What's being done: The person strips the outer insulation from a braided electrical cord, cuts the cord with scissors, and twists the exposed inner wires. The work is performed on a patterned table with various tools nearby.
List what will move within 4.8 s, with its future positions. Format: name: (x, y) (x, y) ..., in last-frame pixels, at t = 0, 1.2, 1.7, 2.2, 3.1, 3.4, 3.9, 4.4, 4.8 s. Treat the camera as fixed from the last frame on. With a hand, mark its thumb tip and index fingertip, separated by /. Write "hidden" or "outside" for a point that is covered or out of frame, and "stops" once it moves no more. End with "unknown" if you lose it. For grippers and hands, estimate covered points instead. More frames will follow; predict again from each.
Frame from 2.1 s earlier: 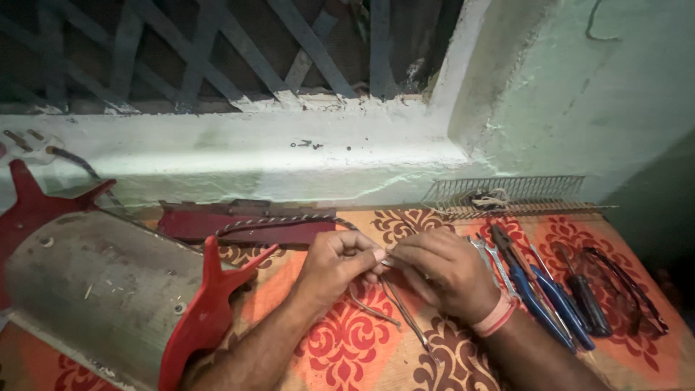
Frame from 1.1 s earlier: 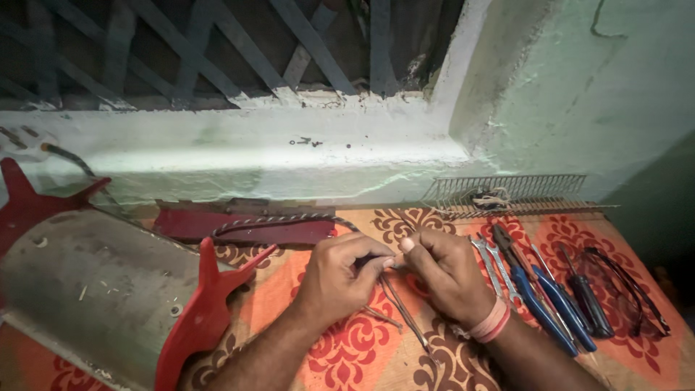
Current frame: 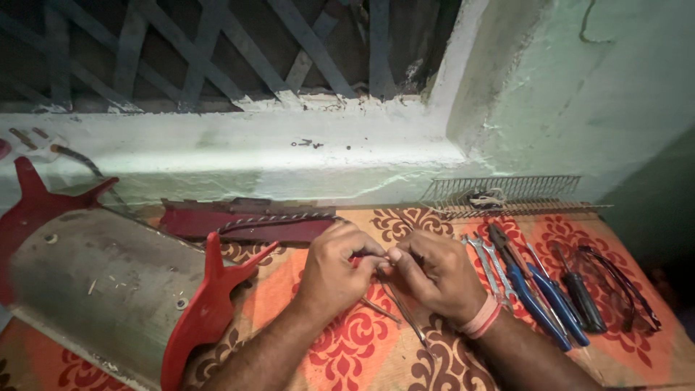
short thin brown wire: (371, 304) (356, 291) (360, 295) (376, 261) (369, 249) (365, 240) (360, 228) stops
left hand: (380, 255)/(378, 258) (386, 263)/(388, 252) (389, 271)/(389, 256) (378, 253)/(375, 231) (340, 222)/(339, 219) (335, 218)/(334, 213) (331, 211)/(328, 205) (333, 212)/(331, 208) (335, 214)/(334, 208)
right hand: (393, 253)/(398, 257) (400, 247)/(396, 230) (401, 248)/(397, 226) (389, 269)/(394, 254) (392, 264)/(388, 257) (395, 261)/(392, 254) (396, 263)/(398, 243) (412, 243)/(409, 237) (412, 239)/(409, 233)

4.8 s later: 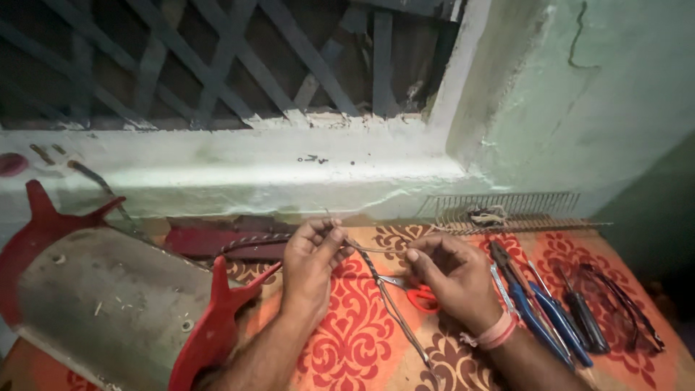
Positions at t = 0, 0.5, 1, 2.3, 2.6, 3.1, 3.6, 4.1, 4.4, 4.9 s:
right hand: (414, 257)/(411, 251) (411, 261)/(409, 255) (414, 260)/(411, 249) (428, 257)/(422, 247) (426, 258)/(422, 254) (427, 260)/(424, 255) (428, 254)/(422, 245) (428, 254)/(425, 234) (425, 249)/(424, 237) (430, 247)/(426, 241)

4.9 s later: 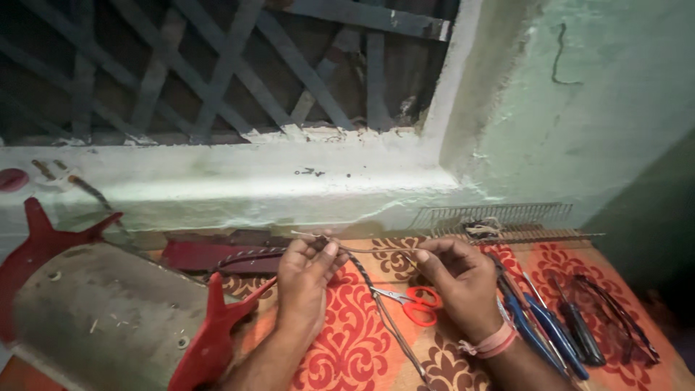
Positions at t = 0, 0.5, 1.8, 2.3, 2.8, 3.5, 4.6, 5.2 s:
short thin brown wire: (354, 250) (356, 254) (362, 251) (368, 256) (373, 250) (372, 252) hidden hidden
metal heater reflector with red end stands: (112, 319) (112, 319) (112, 319) (112, 319) (112, 319) (112, 319) (162, 314) (159, 315)
left hand: (330, 245)/(327, 237) (332, 246)/(329, 238) (328, 243)/(325, 231) (334, 248)/(331, 231) (338, 245)/(334, 236) (354, 254)/(354, 245) (23, 282)/(21, 268) (7, 281)/(26, 266)
right hand: (423, 258)/(420, 251) (413, 269)/(413, 258) (412, 263)/(411, 256) (413, 263)/(412, 254) (406, 261)/(406, 253) (394, 263)/(394, 256) unknown

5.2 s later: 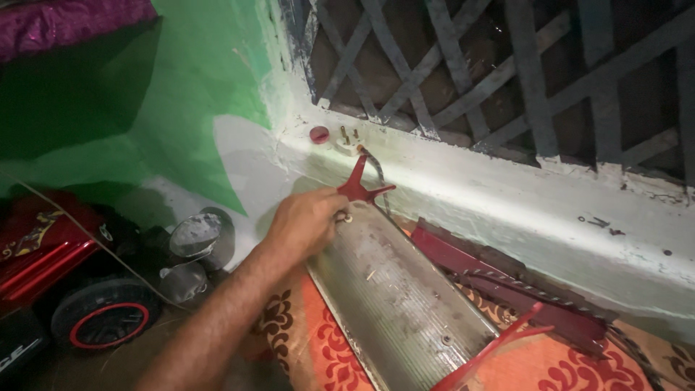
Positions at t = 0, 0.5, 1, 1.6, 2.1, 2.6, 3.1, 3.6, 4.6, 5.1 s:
short thin brown wire: hidden hidden (631, 365) (681, 378) (674, 371) (678, 383) (687, 382) (612, 300) (645, 373) (666, 383)
left hand: (332, 214)/(344, 209) (335, 213)/(343, 200) outside (645, 351)/(644, 357) (631, 341)/(634, 344) (640, 356)/(644, 359) (621, 320)/(630, 324) (578, 266)/(585, 264) (630, 336)/(645, 336) (646, 340)/(658, 339)

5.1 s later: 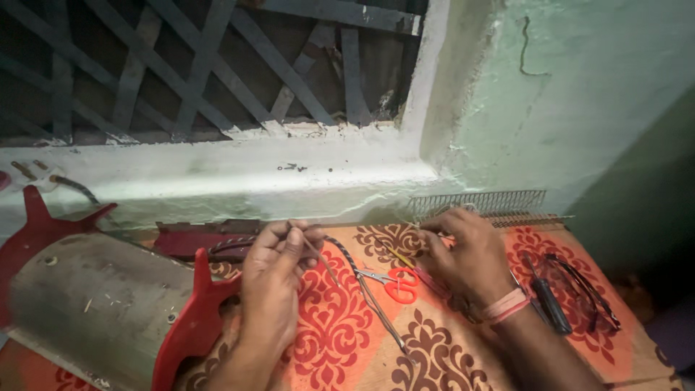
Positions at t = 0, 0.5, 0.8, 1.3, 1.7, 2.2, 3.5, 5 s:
short thin brown wire: (316, 252) (337, 262) (346, 272) (353, 285) (354, 285) (346, 297) (336, 306) (313, 289)
left hand: (295, 232)/(304, 227) (320, 249)/(330, 245) (337, 270)/(338, 264) (347, 280)/(347, 279) (340, 279)/(341, 262) (334, 299)/(335, 275) (318, 311)/(323, 304) (312, 283)/(314, 278)
right hand: (427, 236)/(427, 229) (412, 273)/(403, 257) (373, 297)/(366, 286) (356, 300)/(354, 294) (351, 291)/(342, 277) (342, 311)/(343, 303) (335, 313)/(335, 301) (318, 297)/(319, 287)

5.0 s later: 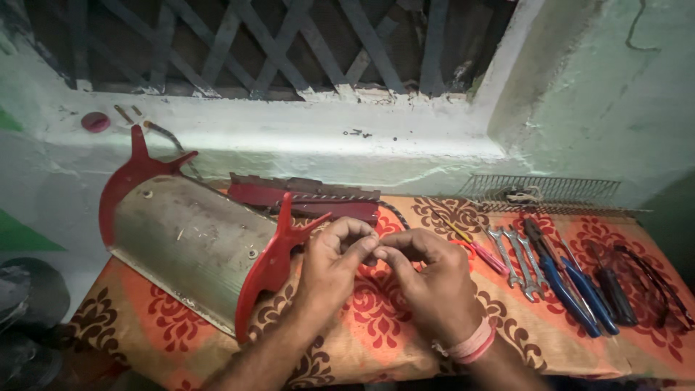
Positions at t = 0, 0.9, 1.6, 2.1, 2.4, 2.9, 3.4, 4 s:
short thin brown wire: (376, 245) (376, 252) (375, 255) (384, 268) (386, 270) (378, 253) (373, 263) (373, 258)
left hand: (374, 240)/(376, 236) (369, 248)/(367, 246) (354, 246)/(356, 246) (364, 270)/(368, 265) (360, 268)/(367, 263) (345, 252)/(356, 242) (330, 272)/(346, 250) (332, 273)/(345, 256)
right hand: (383, 252)/(384, 243) (387, 259)/(391, 255) (394, 268)/(396, 258) (416, 274)/(412, 266) (422, 275)/(416, 266) (427, 257)/(422, 248) (463, 242)/(457, 226) (488, 246)/(487, 232)

